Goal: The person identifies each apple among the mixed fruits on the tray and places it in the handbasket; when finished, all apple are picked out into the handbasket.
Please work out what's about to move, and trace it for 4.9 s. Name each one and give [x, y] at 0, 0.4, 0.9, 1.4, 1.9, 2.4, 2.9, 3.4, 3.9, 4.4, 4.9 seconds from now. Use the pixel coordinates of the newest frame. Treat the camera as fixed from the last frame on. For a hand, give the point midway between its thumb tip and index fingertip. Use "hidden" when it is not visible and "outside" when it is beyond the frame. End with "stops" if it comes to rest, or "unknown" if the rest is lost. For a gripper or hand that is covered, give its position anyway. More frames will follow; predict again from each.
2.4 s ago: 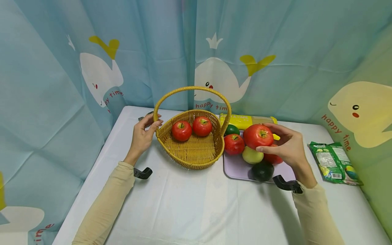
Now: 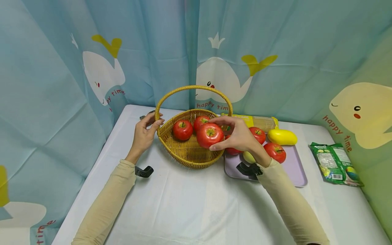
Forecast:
red apple: [210, 135] [203, 134] [197, 135] [191, 138] [189, 139] [187, 141] [186, 143] [186, 146] stops
right hand: [217, 135] [210, 133] [204, 133] [199, 136] [196, 138] [194, 139] [192, 141] [192, 146] [192, 149] stops

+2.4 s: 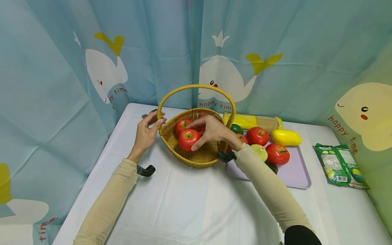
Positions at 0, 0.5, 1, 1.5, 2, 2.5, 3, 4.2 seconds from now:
red apple: [189, 140] [189, 142] [188, 146] [188, 148] stops
right hand: [196, 139] [195, 141] [194, 145] [194, 148] [195, 149] [195, 149] [199, 147] [205, 142]

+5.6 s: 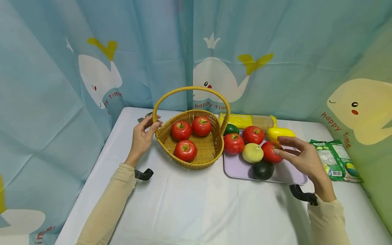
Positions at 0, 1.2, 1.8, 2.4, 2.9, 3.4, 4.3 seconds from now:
red apple: [272, 152] [274, 151] [274, 151] [274, 151] [278, 152] [280, 148] [267, 140]
right hand: [285, 145] [284, 148] [283, 147] [283, 148] [287, 147] [292, 144] [278, 137]

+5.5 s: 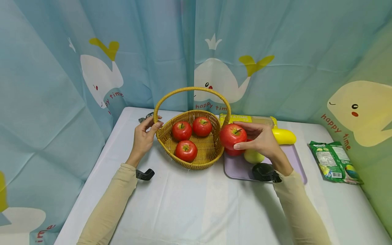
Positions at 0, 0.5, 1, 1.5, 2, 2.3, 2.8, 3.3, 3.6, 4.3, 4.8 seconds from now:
red apple: [233, 137] [225, 138] [216, 140] [208, 143] [203, 139] [203, 140] [206, 148] stops
right hand: [242, 134] [234, 137] [224, 138] [214, 140] [209, 138] [208, 139] [212, 148] [211, 148] [211, 148] [209, 147] [208, 145]

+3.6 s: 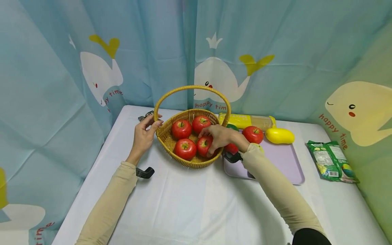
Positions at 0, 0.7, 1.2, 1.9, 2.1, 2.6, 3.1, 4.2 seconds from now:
right hand: [211, 146] [209, 146] [208, 144] [213, 142] [216, 142] [233, 137] [240, 140] [241, 146]

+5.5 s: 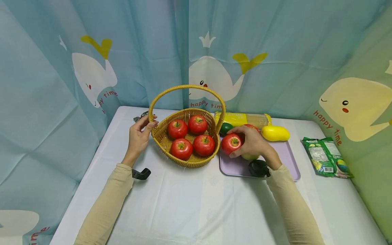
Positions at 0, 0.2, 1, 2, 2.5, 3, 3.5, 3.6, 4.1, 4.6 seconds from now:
red apple: [232, 144] [233, 143] [235, 141] [227, 139] [213, 138] [199, 135] [186, 132] [183, 131] [175, 130] [168, 133]
right hand: [236, 145] [237, 144] [240, 140] [233, 138] [218, 136] [205, 133] [192, 129] [189, 129] [180, 129] [172, 131]

